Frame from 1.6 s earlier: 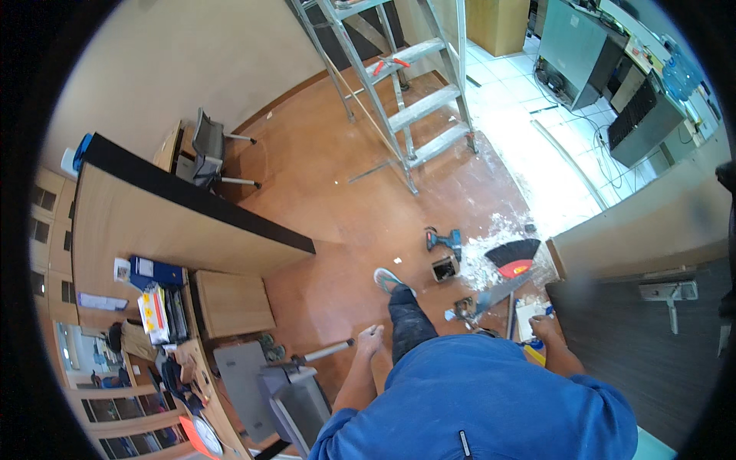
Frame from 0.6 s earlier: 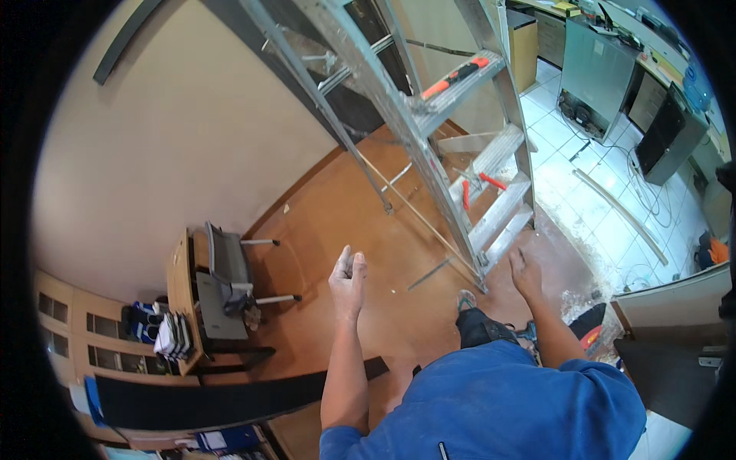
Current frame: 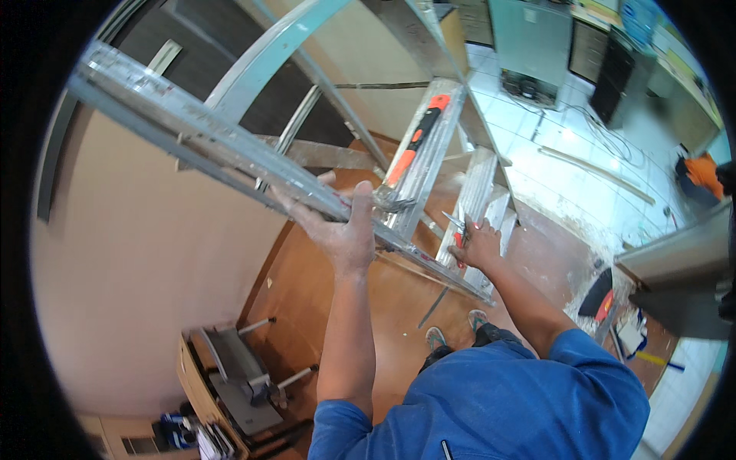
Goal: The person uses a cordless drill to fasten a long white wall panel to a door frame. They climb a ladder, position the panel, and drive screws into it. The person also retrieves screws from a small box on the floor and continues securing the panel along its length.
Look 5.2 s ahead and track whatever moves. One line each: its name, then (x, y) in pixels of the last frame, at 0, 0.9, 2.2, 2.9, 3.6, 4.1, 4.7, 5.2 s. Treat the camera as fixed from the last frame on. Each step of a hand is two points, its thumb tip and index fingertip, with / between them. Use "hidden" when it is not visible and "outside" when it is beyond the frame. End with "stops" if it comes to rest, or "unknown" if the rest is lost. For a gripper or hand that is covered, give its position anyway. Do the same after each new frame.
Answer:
red-handled tin snips: (460, 233) (403, 265) (476, 295) (478, 282) (498, 287) (480, 303) (452, 284) (384, 137)
left hand: (366, 186)/(283, 180) (256, 242)/(241, 235) (465, 334)/(461, 305) (457, 322)/(453, 309) (455, 332)/(451, 328) (462, 330)/(464, 312) (439, 322)/(433, 304) (391, 320)/(391, 315)
right hand: (452, 251)/(470, 214) (391, 278)/(425, 249) (474, 289)/(472, 271) (456, 292)/(467, 279) (486, 283)/(496, 273) (483, 292)/(480, 288) (453, 273)/(442, 270) (395, 152)/(400, 131)

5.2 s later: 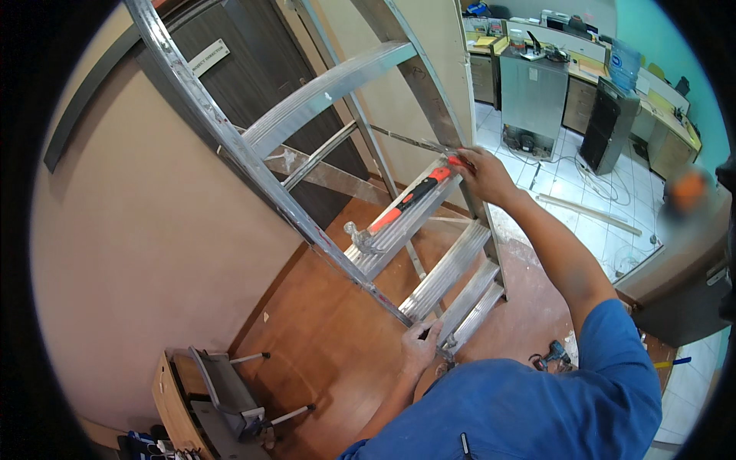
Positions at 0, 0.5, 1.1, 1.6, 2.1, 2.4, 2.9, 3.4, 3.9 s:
left hand: (440, 324)/(437, 321) (425, 322)/(427, 327) (449, 317)/(449, 315) (526, 302)/(519, 307) (481, 324)/(471, 327) (497, 304)/(487, 310) (519, 245)/(513, 250) (510, 250)/(504, 257) (544, 232)/(536, 238)
right hand: (459, 168)/(461, 154) (446, 174)/(445, 164) (525, 356)/(528, 351) (560, 385)/(560, 387) (578, 383)/(578, 387) (578, 393)/(573, 400) (603, 294)/(603, 297) (607, 315)/(607, 321) (610, 280)/(610, 283)

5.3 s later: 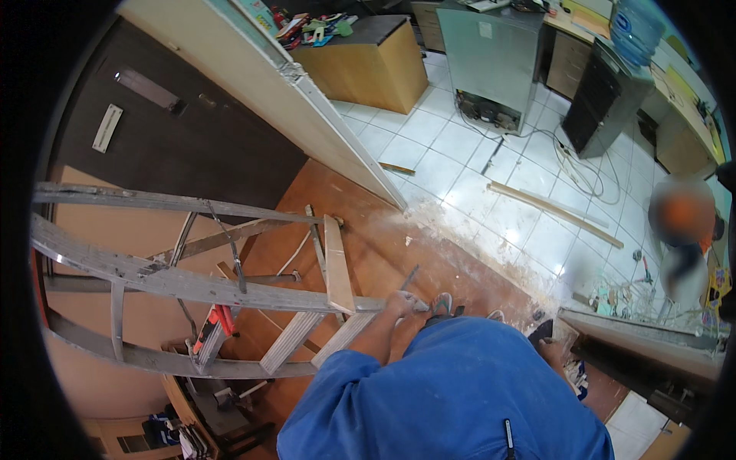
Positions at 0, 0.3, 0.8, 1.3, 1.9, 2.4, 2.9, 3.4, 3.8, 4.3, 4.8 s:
left hand: (417, 297)/(414, 298) (424, 295)/(420, 296) (418, 297)/(415, 298) (423, 296)/(420, 295) (422, 295)/(417, 298) (425, 289)/(422, 293) (422, 290)/(417, 297) (399, 290)/(397, 292) (389, 279)/(388, 281) (291, 298)/(299, 304) (407, 310)/(402, 309)
right hand: (540, 341)/(544, 340) (538, 332)/(542, 332) (535, 330)/(539, 332) (537, 334)/(541, 333) (529, 337)/(534, 337) (529, 349)/(533, 349) (529, 349)/(535, 349) (523, 320)/(527, 320) (524, 281)/(527, 278) (531, 250)/(535, 250) (521, 305)/(525, 306)

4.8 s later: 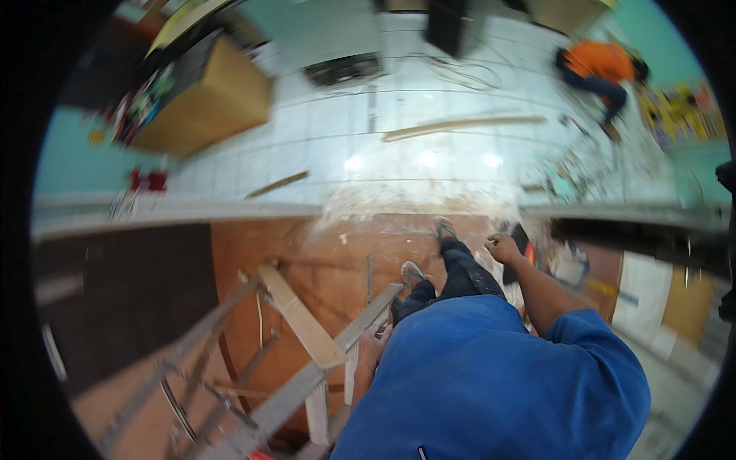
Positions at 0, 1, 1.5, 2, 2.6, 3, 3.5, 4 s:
small cardboard screw box: hidden (499, 325) (499, 325) (499, 325) (503, 328) (501, 279) (482, 247) (481, 248)
left hand: (387, 325)/(383, 323) (392, 288)/(385, 285) (408, 292)/(401, 288) (419, 326)/(407, 312) (420, 331)/(408, 322) stops
right hand: (487, 245)/(490, 241) (510, 335)/(509, 335) (494, 343)/(493, 344) (487, 336)/(496, 343) (497, 334)/(500, 336) (488, 296)/(493, 286) (472, 257)/(472, 254) (477, 248)/(478, 248)

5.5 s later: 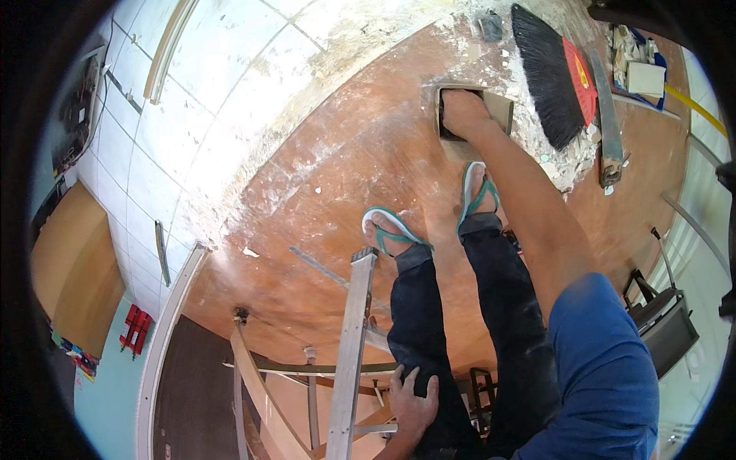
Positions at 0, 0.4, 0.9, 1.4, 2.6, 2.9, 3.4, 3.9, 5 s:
handful of black screws: hidden (457, 117) (484, 182) (461, 203) hidden hidden hidden hidden hidden
left hand: (436, 379)/(417, 369) (430, 347)/(411, 336) (481, 150)/(495, 172) (456, 184)/(474, 180) outside outside outside outside unknown
right hand: (450, 109)/(450, 107) (453, 119)/(457, 115) (487, 189)/(482, 180) (503, 227)/(518, 219) (219, 386)/(190, 299) (115, 423)/(80, 358) (107, 398)/(73, 332) unknown

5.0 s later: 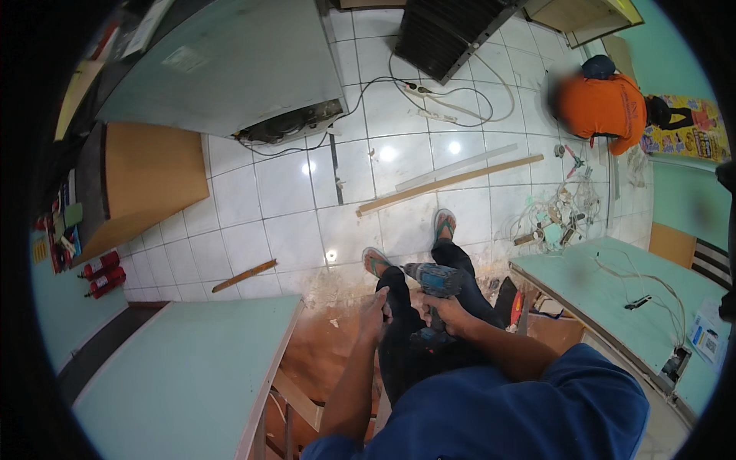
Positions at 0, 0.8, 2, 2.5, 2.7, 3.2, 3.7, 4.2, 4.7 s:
blue cordless drill: (435, 282) (461, 278) (462, 297) (358, 440) (329, 454) (290, 425) (257, 452) outside outside
long white panel strip: (457, 167) (458, 166) (420, 259) hidden hidden hidden hidden hidden hidden
left hand: (380, 287)/(390, 289) (423, 199)/(410, 191) (421, 407)/(407, 404) outside outside outside unknown
right hand: (420, 298)/(422, 298) (451, 282)/(445, 285) (446, 323)/(436, 303) (368, 453)/(342, 438) outside/(325, 453) (316, 435)/(300, 429) (274, 459)/(264, 452) outside outside

